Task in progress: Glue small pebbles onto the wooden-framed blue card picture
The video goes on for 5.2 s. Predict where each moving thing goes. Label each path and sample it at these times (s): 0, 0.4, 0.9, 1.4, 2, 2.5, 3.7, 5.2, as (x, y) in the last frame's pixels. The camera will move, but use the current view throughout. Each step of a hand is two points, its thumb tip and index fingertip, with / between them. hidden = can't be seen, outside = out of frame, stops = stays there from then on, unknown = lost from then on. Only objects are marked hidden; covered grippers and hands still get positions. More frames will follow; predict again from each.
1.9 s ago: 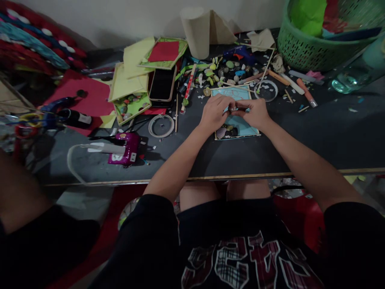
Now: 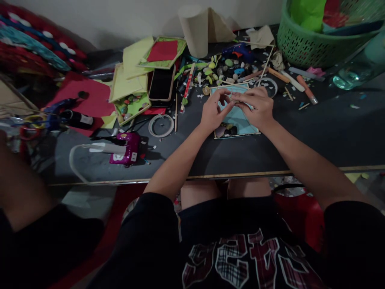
left hand: (233, 104)/(231, 93) (235, 105)/(235, 106) (231, 104)/(226, 96) (232, 104)/(229, 103) (233, 105)/(230, 104) (234, 104)/(230, 103) (235, 106)/(228, 99) (232, 104)/(225, 100)

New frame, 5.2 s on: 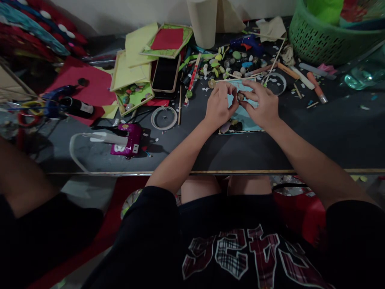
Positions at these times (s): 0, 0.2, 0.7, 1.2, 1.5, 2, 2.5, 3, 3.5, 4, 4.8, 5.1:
dark pebble: (240, 96) (240, 96) (244, 91) (243, 92) (243, 93) (243, 92) (246, 123) (246, 122) (249, 118) (245, 125) stops
left hand: (239, 99)/(231, 95) (238, 98)/(231, 96) (228, 90)/(229, 90) (236, 97)/(234, 90) (240, 99)/(238, 90) (238, 99)/(236, 92) (236, 102)/(235, 103) (235, 103)/(233, 105) (235, 104)/(233, 105) (229, 98)/(228, 101) stops
right hand: (239, 101)/(240, 85) (237, 100)/(239, 83) (240, 95)/(241, 86) (239, 97)/(242, 83) (238, 97)/(241, 83) (242, 97)/(239, 91) (244, 130)/(241, 123) (246, 130)/(241, 121) (249, 124)/(244, 118) (246, 133)/(242, 126) (242, 132)/(242, 126) (240, 132)/(241, 123)

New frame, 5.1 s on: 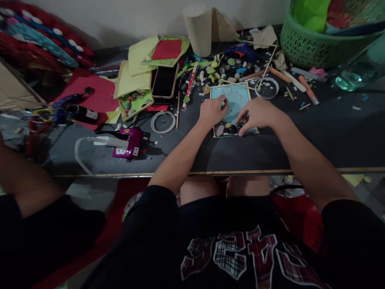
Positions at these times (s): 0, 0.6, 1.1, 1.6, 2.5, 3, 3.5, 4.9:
thin white tape roll: (267, 88) (265, 87) (259, 84) (255, 93) (250, 105) (250, 105) (250, 105) (246, 91)
left hand: (224, 103)/(224, 103) (218, 105)/(219, 104) (210, 103)/(209, 102) (211, 101)/(211, 102) (215, 100)/(217, 100) (216, 101)/(218, 101) (217, 103)/(219, 103) (239, 107)/(241, 85)
right hand: (236, 134)/(237, 126) (253, 94)/(257, 92) (253, 92)/(254, 91) (246, 100)/(247, 98) (224, 138)/(214, 141) unknown

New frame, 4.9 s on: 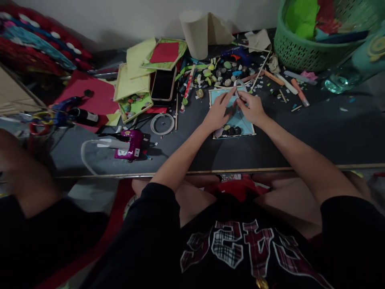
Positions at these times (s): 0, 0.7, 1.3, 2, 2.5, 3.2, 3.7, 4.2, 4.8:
thin white tape roll: (242, 93) (241, 93) (241, 91) (243, 102) (247, 102) (256, 90) stops
left hand: (235, 109)/(237, 87) (231, 104)/(240, 91) (235, 107)/(235, 100) (236, 107)/(234, 106) (237, 106)/(236, 107) (232, 104)/(231, 103) (233, 104)/(235, 102) (212, 90)/(208, 83) (216, 83)/(207, 81)
right hand: (235, 99)/(233, 102) (235, 101)/(229, 99) (234, 99)/(234, 107) (235, 107)/(236, 112) (238, 106)/(240, 112) (245, 94)/(250, 95) (235, 103)/(237, 101) (239, 97)/(242, 96) (241, 100)/(246, 81)

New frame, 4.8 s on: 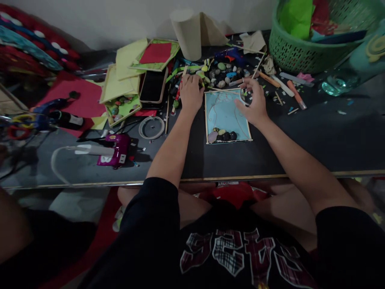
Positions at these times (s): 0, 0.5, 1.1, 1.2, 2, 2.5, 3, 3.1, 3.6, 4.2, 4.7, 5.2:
yellow-green pebble: hidden hidden (219, 88) (226, 99) (231, 108) (240, 135) (235, 106) (233, 104) (231, 102) (231, 101) (231, 102) (232, 105)
left hand: (210, 85)/(201, 83) (199, 83)/(201, 74) (221, 89)/(217, 94) (228, 100)/(223, 102) (228, 120)/(223, 102) (221, 105)/(222, 102) (232, 116)/(233, 100) (232, 113)/(234, 99) (227, 104)/(232, 101) (227, 104)/(224, 99) (228, 106)/(226, 103) (231, 108)/(226, 106)
right hand: (236, 103)/(241, 83) (234, 105)/(238, 87) (231, 101)/(235, 88) (232, 99)/(234, 88) (230, 113)/(231, 92) (239, 140)/(227, 120) (234, 106)/(229, 91) (233, 104)/(228, 91) (229, 105)/(237, 76) (227, 101)/(237, 77) (226, 105)/(234, 82) (229, 106)/(234, 88)

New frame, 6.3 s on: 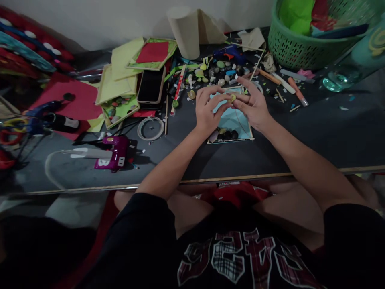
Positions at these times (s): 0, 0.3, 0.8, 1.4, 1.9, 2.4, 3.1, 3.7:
left hand: (230, 107)/(228, 97) (232, 108)/(231, 92) (231, 111)/(231, 97) (234, 114)/(229, 100) (234, 113)/(230, 104) (232, 112)/(229, 102) (228, 108)/(225, 104) (228, 110)/(225, 108)

